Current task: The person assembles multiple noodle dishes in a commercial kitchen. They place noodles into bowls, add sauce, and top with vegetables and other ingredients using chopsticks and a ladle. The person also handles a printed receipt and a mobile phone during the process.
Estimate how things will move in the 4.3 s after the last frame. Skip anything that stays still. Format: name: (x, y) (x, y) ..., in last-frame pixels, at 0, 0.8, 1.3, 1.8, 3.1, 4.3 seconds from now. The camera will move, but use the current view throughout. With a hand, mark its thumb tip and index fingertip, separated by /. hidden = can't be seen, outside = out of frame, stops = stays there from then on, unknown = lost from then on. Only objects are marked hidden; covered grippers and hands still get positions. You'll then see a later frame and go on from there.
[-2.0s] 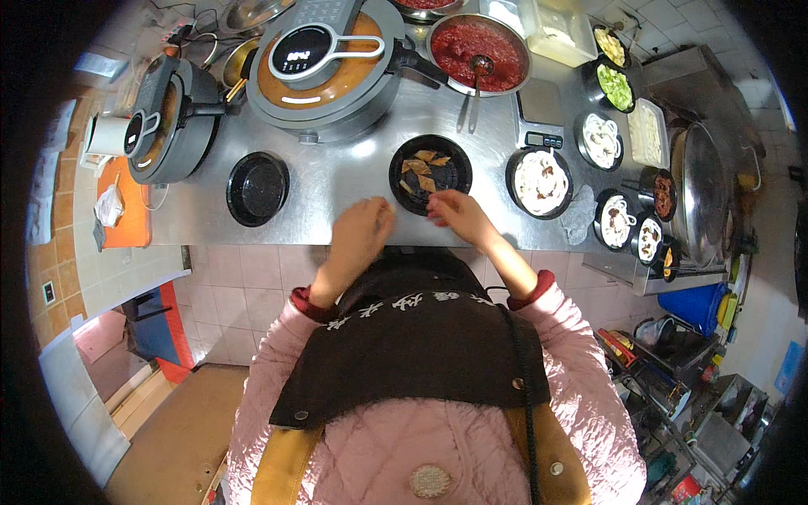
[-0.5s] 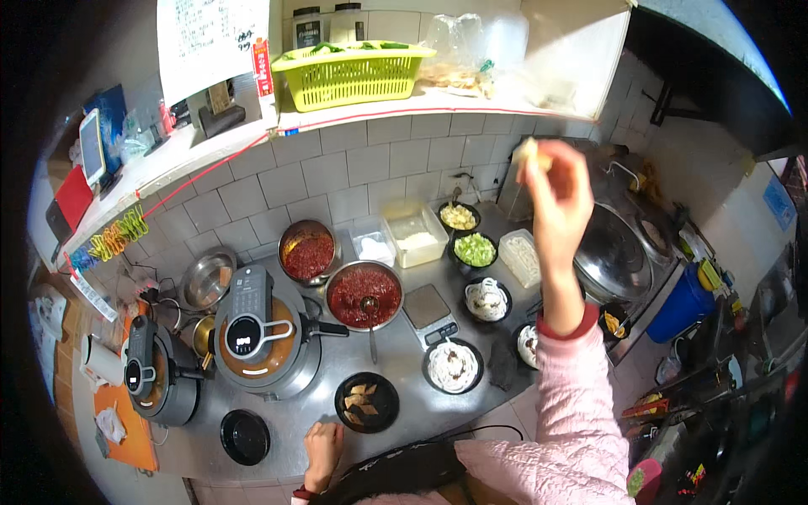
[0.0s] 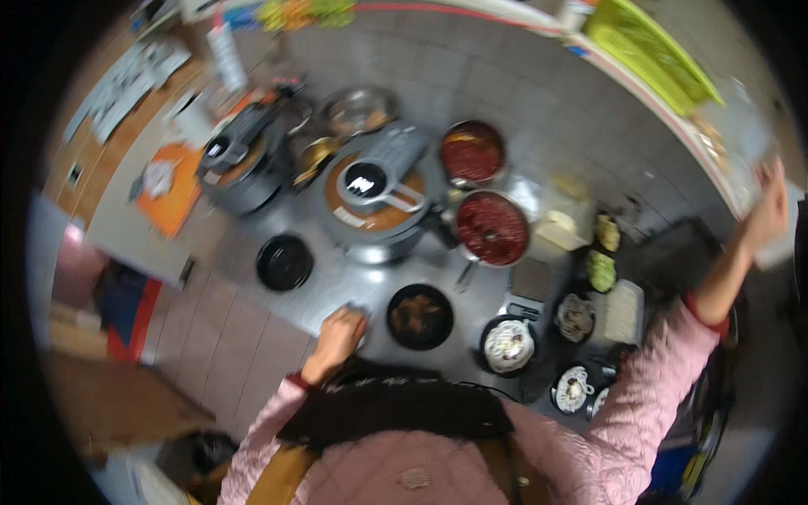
black plastic bowl: (284, 263) (284, 263) (287, 269) (294, 314) (356, 396) (356, 396)
left hand: (364, 324)/(358, 327) (293, 302)/(289, 300) (279, 280)/(278, 283) (290, 316)/(290, 312) (201, 303)/(214, 309) (632, 342)/(655, 350)
right hand: (768, 171)/(762, 162) (366, 343)/(371, 345) (312, 336)/(318, 357) (326, 366)/(335, 362) (198, 298)/(209, 281) (472, 465)/(483, 459)

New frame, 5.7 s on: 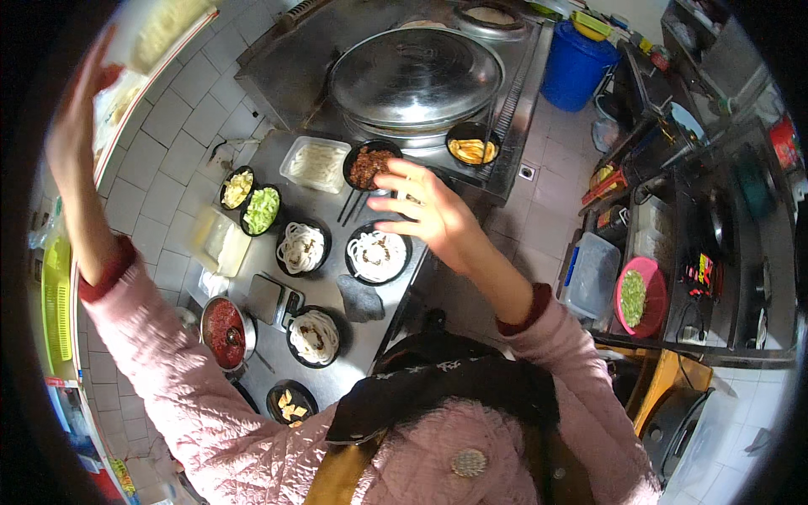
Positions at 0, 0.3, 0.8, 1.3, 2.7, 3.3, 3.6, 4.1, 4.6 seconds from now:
clear round noodle container: hidden (508, 257) (540, 330) (512, 322) (472, 322) (448, 279) (423, 241) (403, 230) (433, 217)
clear round plastic lid: hidden (554, 287) (561, 360) (517, 383) (466, 353) (441, 284) (407, 237) (377, 215) (263, 197)
right hand: (430, 179)/(393, 173) (544, 220)/(487, 195) (561, 287)/(535, 276) (540, 296)/(503, 289) (519, 296)/(477, 288) (496, 263)/(460, 252) (475, 226)/(440, 222) (453, 206)/(421, 211) (479, 195)/(439, 203)

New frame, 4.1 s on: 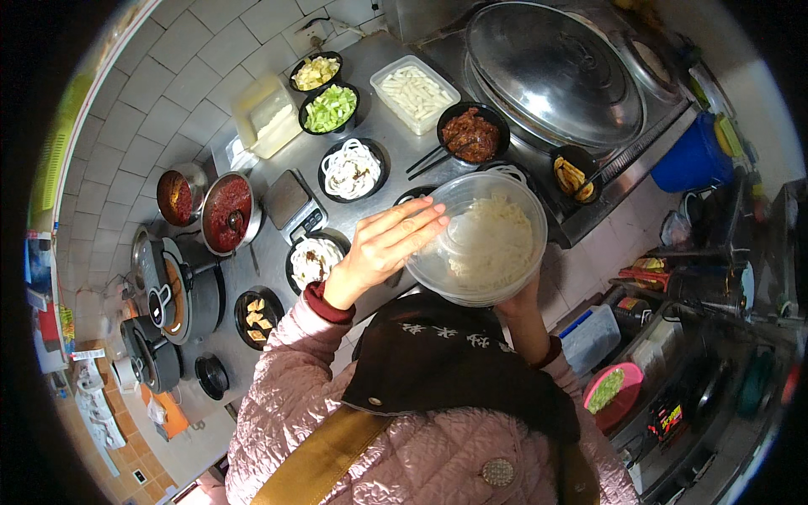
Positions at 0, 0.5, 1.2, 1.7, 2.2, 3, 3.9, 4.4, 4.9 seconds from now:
clear round noodle container: (477, 241) (508, 244) (582, 305) (569, 362) (588, 418) (599, 427) (610, 292) (613, 284) (629, 244)
clear round plastic lid: (475, 237) (342, 117) (373, 101) (608, 252) (660, 359) (699, 451) stops
pair of black chopsticks: (593, 177) (593, 177) (593, 177) (593, 177) (593, 177) (593, 177) (593, 177) (594, 174) (587, 212)
left hand: (427, 238)/(445, 220) (351, 168)/(348, 155) (355, 122)/(354, 115) (586, 224)/(589, 218) (653, 331)/(652, 334) (702, 419)/(698, 412) (478, 210)/(480, 213) (607, 174)/(597, 179) (598, 191)/(592, 205)
right hand: (535, 241)/(500, 219) (563, 244)/(520, 223) (612, 310)/(594, 281) (582, 381)/(586, 357) (585, 422)/(597, 409) (602, 446)/(613, 422) (634, 298)/(618, 270) (636, 292)/(623, 265) (651, 247)/(633, 227)

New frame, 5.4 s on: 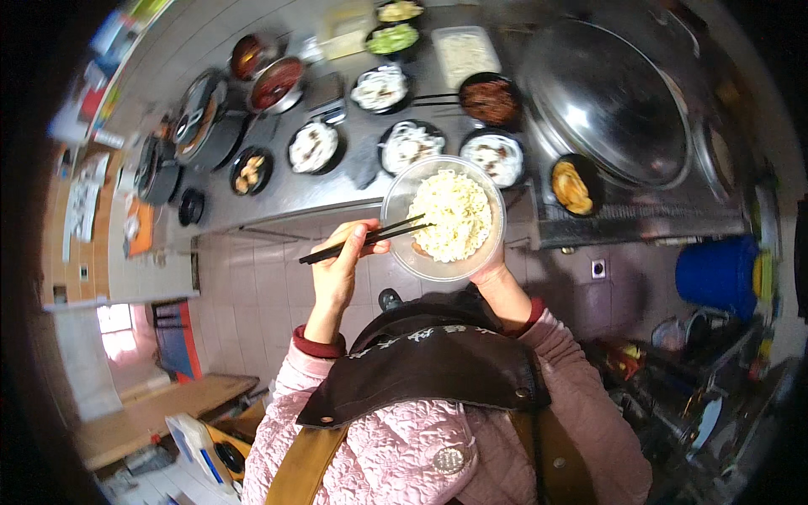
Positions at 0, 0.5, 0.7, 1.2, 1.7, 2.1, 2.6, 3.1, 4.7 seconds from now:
clear round noodle container: (443, 218) (284, 256) (262, 259) (218, 264) (200, 249) (186, 238) (182, 241) (185, 223) (180, 213)
pair of black chopsticks: (364, 240) (211, 311) (180, 328) (173, 304) (174, 287) (148, 276) (147, 268) (134, 249) (134, 235)
left hand: (359, 231)/(371, 226) (219, 306)/(226, 303) (187, 325)/(193, 324) (173, 322)/(179, 313) (175, 299)/(182, 289) (155, 280)/(158, 275) (151, 267)/(159, 261) (135, 258)/(142, 252) (137, 231)/(145, 229)
right hand: (488, 199)/(446, 183) (304, 226)/(274, 233) (275, 232)/(253, 241) (220, 229)/(209, 248) (206, 220)/(194, 235) (188, 220)/(185, 227) (187, 220)/(180, 226) (193, 205)/(186, 210) (188, 201)/(180, 199)

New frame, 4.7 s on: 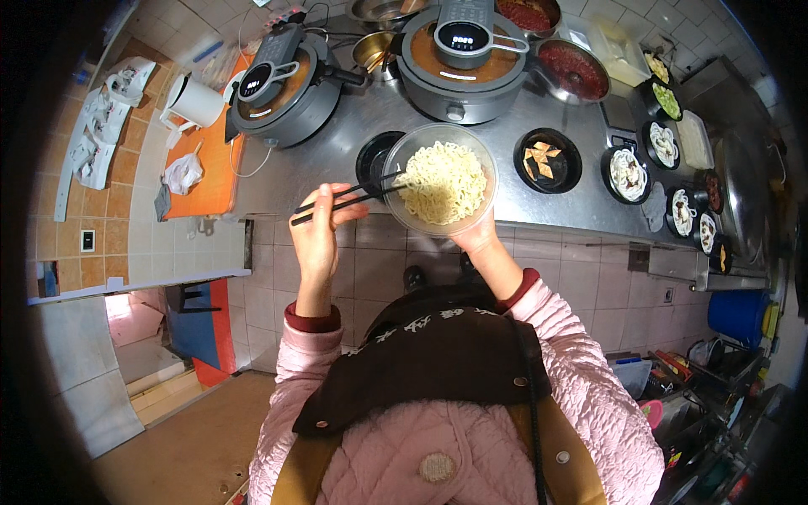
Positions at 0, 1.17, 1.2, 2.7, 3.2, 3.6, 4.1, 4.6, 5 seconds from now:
clear round noodle container: (439, 179) (440, 159) (439, 160) (399, 159) (407, 146) (410, 143) (415, 143) (469, 172) (466, 174)
pair of black chopsticks: (350, 198) (334, 166) (334, 160) (229, 111) (199, 28) hidden (199, 47) (245, 84) (317, 136)
clump of wavy noodles: (436, 181) (432, 146) (431, 141) (258, 120) (210, 11) outside outside (321, 74) (353, 152)
left hand: (323, 187)/(344, 186) (291, 163)/(314, 160) (288, 161)/(311, 157) (184, 116)/(214, 107) (120, 74)/(162, 46) unknown
right hand: (480, 168)/(447, 155) (487, 154)/(443, 141) (487, 153)/(441, 140) (444, 155)/(398, 144) (448, 136)/(403, 129) (453, 135)/(408, 128) (459, 142)/(418, 128) (509, 174)/(475, 160) (506, 177)/(471, 162)

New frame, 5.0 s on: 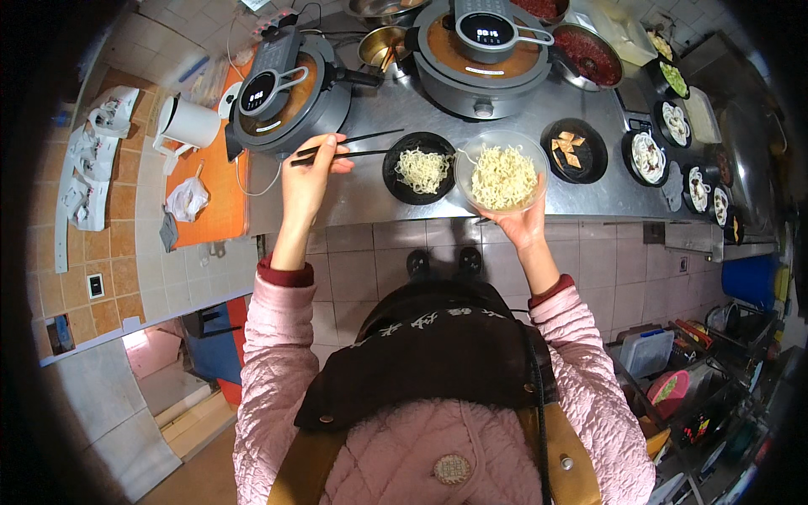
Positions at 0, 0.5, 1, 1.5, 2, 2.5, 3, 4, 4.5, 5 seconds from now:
clear round noodle container: (501, 173) (466, 166) (458, 161) (458, 158) (484, 162) (520, 167) (519, 189) (509, 188) (542, 205) (621, 227)
pair of black chopsticks: (346, 148) (386, 155) (341, 104) (225, 33) (263, 100) (356, 174) (366, 183) (464, 187) (499, 210) (586, 200)
smaller clump of wavy noodles: hidden (461, 145) (447, 97) (433, 51) (385, 77) (422, 164) stops
left hand: (331, 137)/(343, 138) (338, 150)/(363, 153) (258, 121)/(291, 113) (150, 86)/(188, 56) (194, 124)/(225, 106) (337, 166)/(347, 166) (341, 181)/(355, 182) (451, 186)/(458, 185) (476, 243)/(476, 230) (397, 193)/(404, 198)
right hand: (543, 173)/(504, 159) (511, 160)/(471, 147) (504, 154)/(460, 142) (500, 153)/(457, 142) (528, 162)/(488, 149) (550, 169)/(516, 153) (547, 190)/(517, 176) (531, 211)/(530, 194) (566, 232)/(548, 216) (641, 253)/(622, 234)

